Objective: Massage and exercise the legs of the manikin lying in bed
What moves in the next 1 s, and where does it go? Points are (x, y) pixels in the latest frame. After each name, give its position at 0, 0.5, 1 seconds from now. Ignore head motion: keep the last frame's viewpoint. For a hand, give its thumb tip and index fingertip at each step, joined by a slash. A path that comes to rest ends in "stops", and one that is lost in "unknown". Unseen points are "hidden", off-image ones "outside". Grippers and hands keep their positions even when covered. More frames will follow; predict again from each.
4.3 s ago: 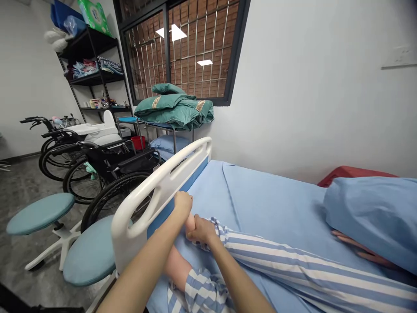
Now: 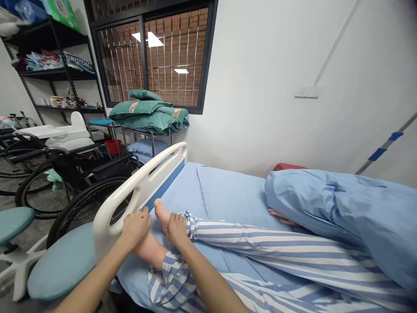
left hand: (149, 214)/(146, 213) (133, 240)/(137, 224) (147, 223)/(139, 225)
right hand: (166, 230)/(171, 219) (153, 274)/(158, 249) (153, 275)/(159, 248)

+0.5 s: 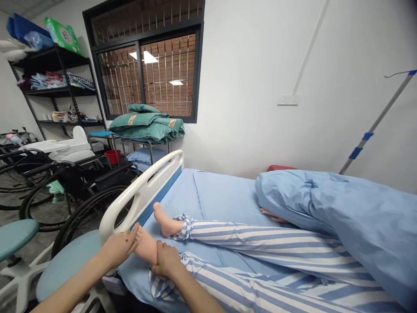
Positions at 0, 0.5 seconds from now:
left hand: (135, 239)/(139, 225) (147, 224)/(141, 228)

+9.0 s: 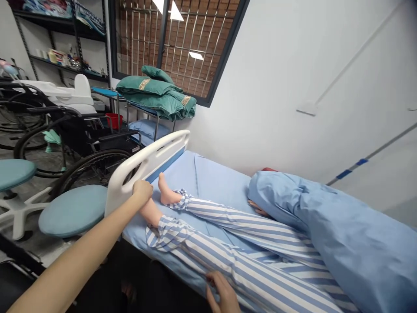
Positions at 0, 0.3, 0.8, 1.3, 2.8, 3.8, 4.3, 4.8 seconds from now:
right hand: (207, 284)/(202, 279) (188, 239)/(185, 230) (146, 217)/(152, 205) (161, 198)/(166, 186) (163, 198)/(167, 189) (161, 197)/(166, 189) (154, 212)/(155, 200) (151, 220)/(154, 209)

